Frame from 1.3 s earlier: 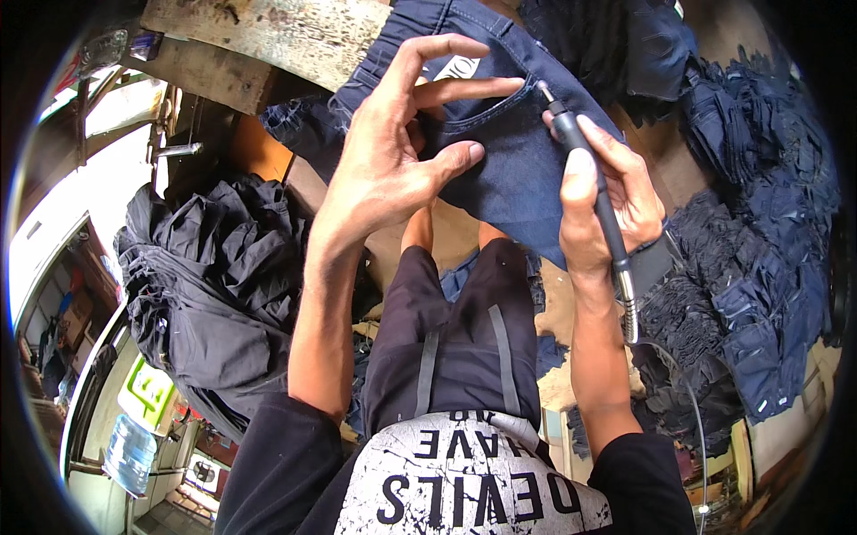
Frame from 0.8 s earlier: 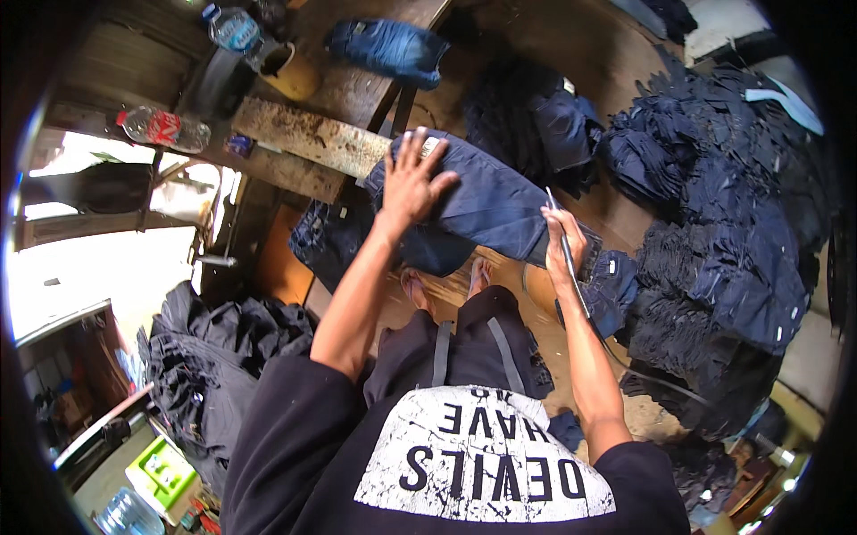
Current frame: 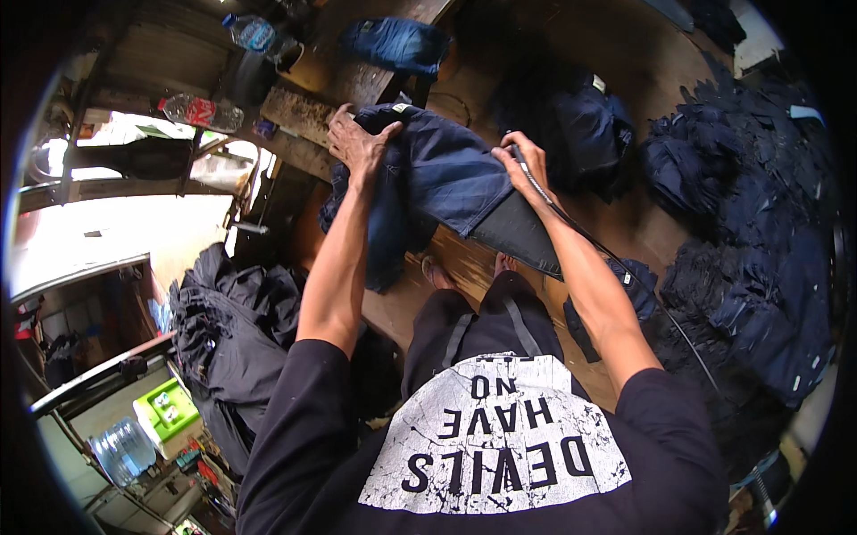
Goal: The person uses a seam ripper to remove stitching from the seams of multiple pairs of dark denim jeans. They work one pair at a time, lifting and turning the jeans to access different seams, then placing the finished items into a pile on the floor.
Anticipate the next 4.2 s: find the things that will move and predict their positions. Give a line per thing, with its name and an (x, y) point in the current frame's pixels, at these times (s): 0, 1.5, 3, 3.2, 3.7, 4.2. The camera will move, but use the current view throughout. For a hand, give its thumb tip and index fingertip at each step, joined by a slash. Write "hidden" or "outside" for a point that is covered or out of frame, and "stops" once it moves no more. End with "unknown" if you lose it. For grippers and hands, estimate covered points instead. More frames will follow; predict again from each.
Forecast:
black corded rotary tool: (524, 166) (533, 246) (531, 259) stops
dark blue denim shorts: (428, 177) (451, 202) (459, 213) stops
left hand: (393, 124)/(345, 108) (475, 252)/(477, 245) (478, 248)/(471, 239) stops
right hand: (495, 149)/(505, 142) (519, 233)/(516, 218) (518, 254)/(513, 242) (517, 254)/(510, 242) (519, 252)/(513, 239) (521, 248)/(516, 235)

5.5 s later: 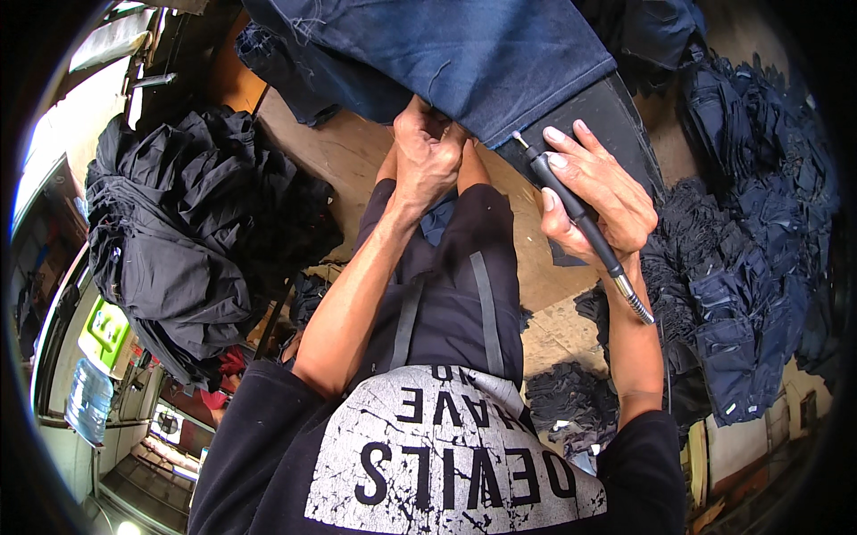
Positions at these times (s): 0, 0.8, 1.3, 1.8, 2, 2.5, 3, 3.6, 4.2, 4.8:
black corded rotary tool: (576, 211) (582, 210) (588, 206) (595, 196) (598, 194) (605, 185) (615, 182) (630, 173) (638, 112) (695, 228)
dark blue denim shorts: (453, 56) (457, 55) (458, 57) (459, 56) (459, 56) (458, 55) (457, 55) (453, 48) outside (540, 77)
left hand: (472, 110)/(465, 89) (460, 109)/(461, 95) (463, 107)/(462, 98) (460, 111)/(458, 99) (460, 108)/(456, 89) (474, 110)/(464, 84) (472, 108)/(466, 89) (477, 112)/(457, 76) outside (410, 25)/outside
right hand: (551, 181)/(552, 158) (559, 184)/(557, 157) (566, 177)/(569, 152) (576, 171)/(582, 147) (580, 170)/(584, 144) (590, 165)/(595, 137) (599, 156)/(608, 131) (621, 145)/(632, 119) (580, 50)/(620, 35) (676, 178)/(687, 177)

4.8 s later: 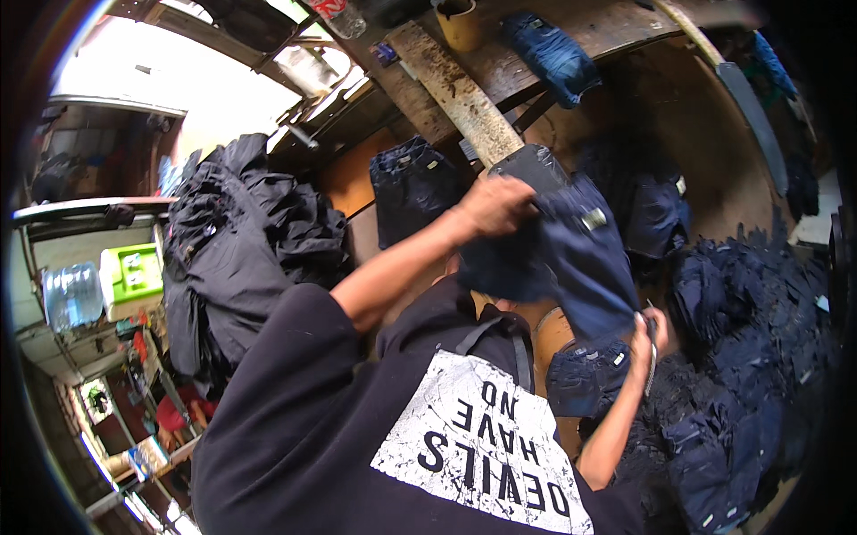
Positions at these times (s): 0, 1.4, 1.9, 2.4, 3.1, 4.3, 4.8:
black corded rotary tool: (651, 345) (544, 242) (540, 240) (543, 239) (550, 226) stops
dark blue denim shorts: (569, 254) (534, 195) (535, 197) (534, 196) (536, 189) (533, 187) (532, 183)
left hand: (525, 215)/(527, 200) (515, 223)/(499, 187) stops
right hand: (639, 316)/(645, 314) (534, 229)/(533, 213) (530, 230)/(528, 216) (533, 233)/(531, 217) (542, 220)/(541, 203) stops

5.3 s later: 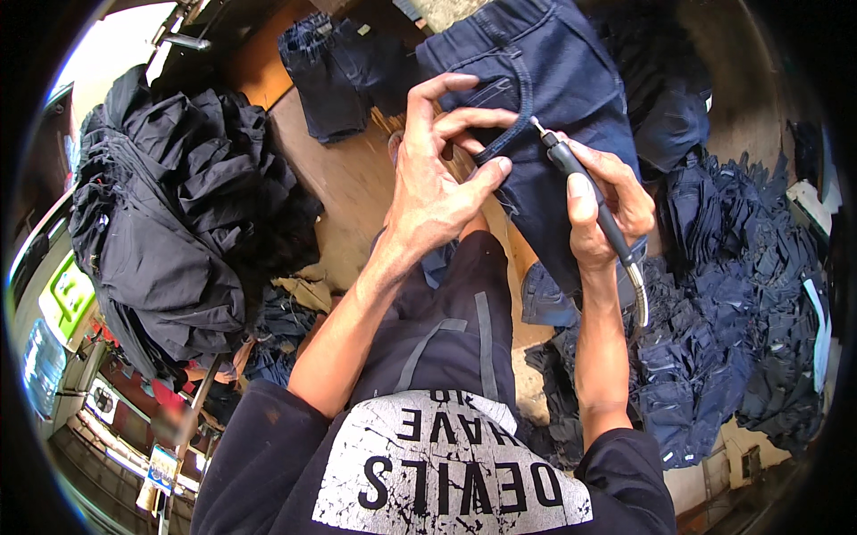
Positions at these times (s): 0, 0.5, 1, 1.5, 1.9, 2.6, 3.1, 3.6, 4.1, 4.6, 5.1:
black corded rotary tool: (592, 198) (599, 271) (552, 198) (610, 176) (590, 241) (575, 243) (577, 240) (577, 239) (576, 241) (562, 244) (572, 241)
dark blue denim shorts: (556, 114) (579, 162) (486, 45) (479, 46) (489, 62) (500, 84) (504, 86) (507, 88) stops
left hand: (512, 168)/(466, 86) (528, 119)/(473, 31) outside (491, 164)/(468, 160) (483, 149)/(472, 148) (480, 148)/(479, 127) (483, 144)/(477, 122) (476, 138)/(478, 118) (502, 137)/(487, 118) stops
right hand: (573, 171)/(578, 140) (586, 243)/(599, 242) (534, 165)/(556, 156) (573, 142)/(598, 125) (575, 208)/(583, 183) (565, 214)/(564, 192) (558, 215)/(562, 196) (558, 216)/(561, 195) (559, 218)/(561, 197) (546, 224)/(546, 205) (556, 219)/(558, 198)

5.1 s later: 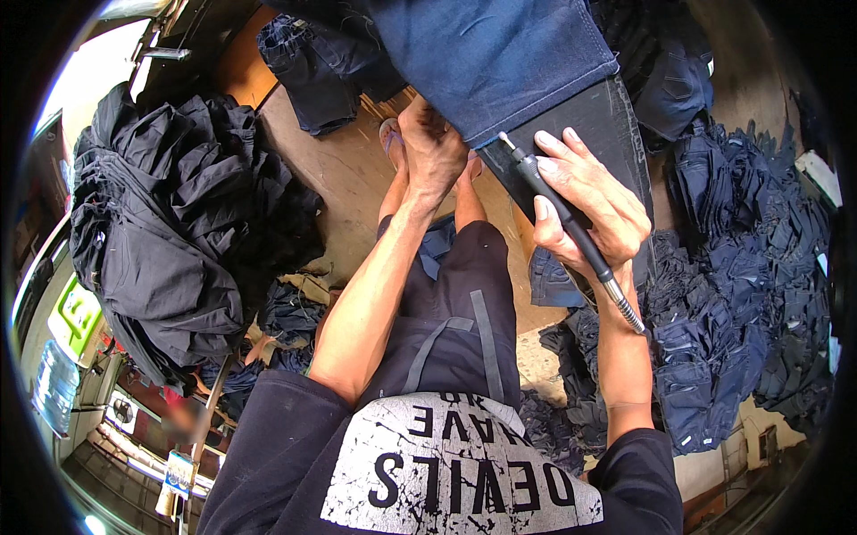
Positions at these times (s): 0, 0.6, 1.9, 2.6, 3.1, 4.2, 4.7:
black corded rotary tool: (565, 214) (572, 208) (592, 192) (605, 185) (611, 181) (646, 228) (625, 107)
dark blue denim shorts: (482, 56) (481, 60) (480, 60) (476, 59) (475, 54) (432, 5) (478, 34)
left hand: (483, 105)/(462, 89) (483, 105)/(465, 91) (483, 110)/(455, 84) (489, 110)/(467, 95) (487, 111)/(464, 98) (313, 5)/outside (385, 25)/(408, 30)
right hand: (545, 190)/(543, 164) (557, 180)/(560, 155) (580, 171)/(587, 140) (594, 163)/(604, 134) (600, 160)/(611, 129) (657, 181)/(646, 174) (604, 68)/(622, 64)

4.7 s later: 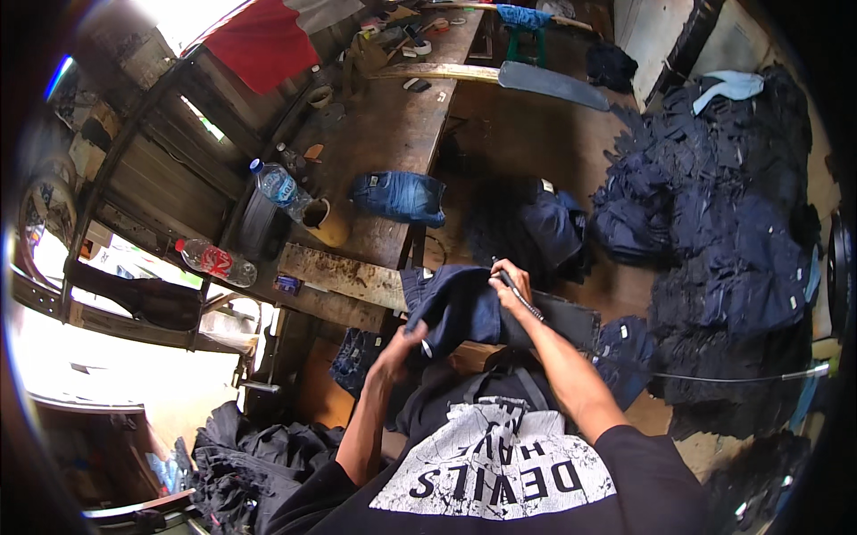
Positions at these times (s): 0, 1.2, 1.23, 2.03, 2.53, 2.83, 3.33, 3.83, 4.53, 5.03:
black corded rotary tool: (510, 284) (624, 407) (622, 406) (598, 453) (618, 372) (617, 370) (623, 367) (614, 371) (632, 299) (550, 289)
dark blue denim shorts: (453, 308) (464, 402) (453, 401) (378, 364) stops
dark blue denim shorts: (623, 358) (623, 358) (623, 358) (623, 358) (623, 358) (621, 357) (623, 352) (622, 346) (509, 319) (504, 320)
left hand: (428, 323)/(431, 323) (501, 425)/(501, 417) (490, 423)/(491, 415) (438, 444)/(433, 431) (499, 429)/(490, 419) (529, 421)/(518, 412) (563, 397)/(557, 385) (592, 326)/(598, 315) (477, 326)/(457, 289) (465, 299)/(453, 275)
right hand: (493, 280)/(495, 273) (610, 386)/(615, 385) (609, 386)/(614, 385) (587, 432)/(591, 435) (607, 357)/(623, 355) (610, 363)/(623, 354) (617, 360)/(629, 353) (601, 360)/(618, 351) (650, 295)/(637, 288) (540, 272)/(530, 270)

